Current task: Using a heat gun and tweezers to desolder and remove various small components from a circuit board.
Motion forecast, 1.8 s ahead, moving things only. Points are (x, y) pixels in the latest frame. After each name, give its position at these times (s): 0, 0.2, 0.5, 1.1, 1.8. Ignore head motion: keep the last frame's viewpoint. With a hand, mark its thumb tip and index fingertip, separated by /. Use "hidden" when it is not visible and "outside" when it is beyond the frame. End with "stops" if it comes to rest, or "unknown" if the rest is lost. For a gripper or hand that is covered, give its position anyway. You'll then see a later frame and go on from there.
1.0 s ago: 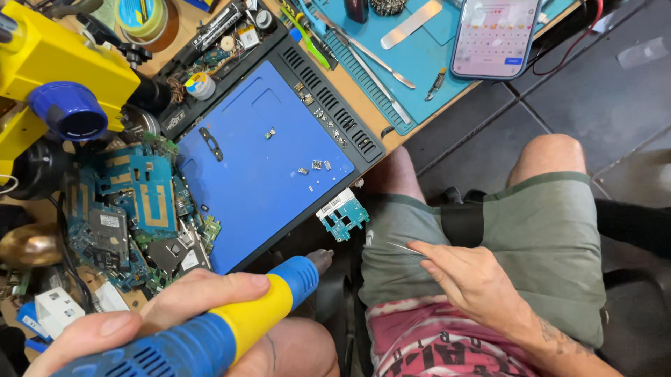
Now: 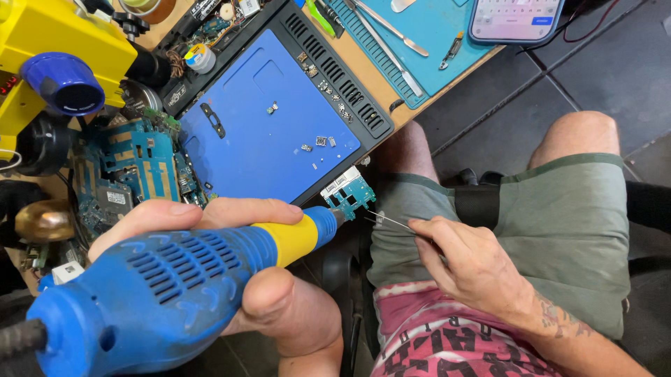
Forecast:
blue and yellow heat gun: (199, 275) (193, 280) (194, 286) (209, 258) (250, 240)
thin metal tweezers: (403, 226) (402, 231) (397, 236) (377, 229) hidden
left hand: (265, 256)/(183, 221) (289, 236)/(202, 208) (252, 288)/(171, 221) (286, 244)/(206, 204) (325, 231)/(261, 190)
right hand: (422, 246)/(418, 234) (422, 251)/(420, 241) (417, 254)/(415, 244) (401, 246)/(394, 238) (402, 242)/(393, 237)

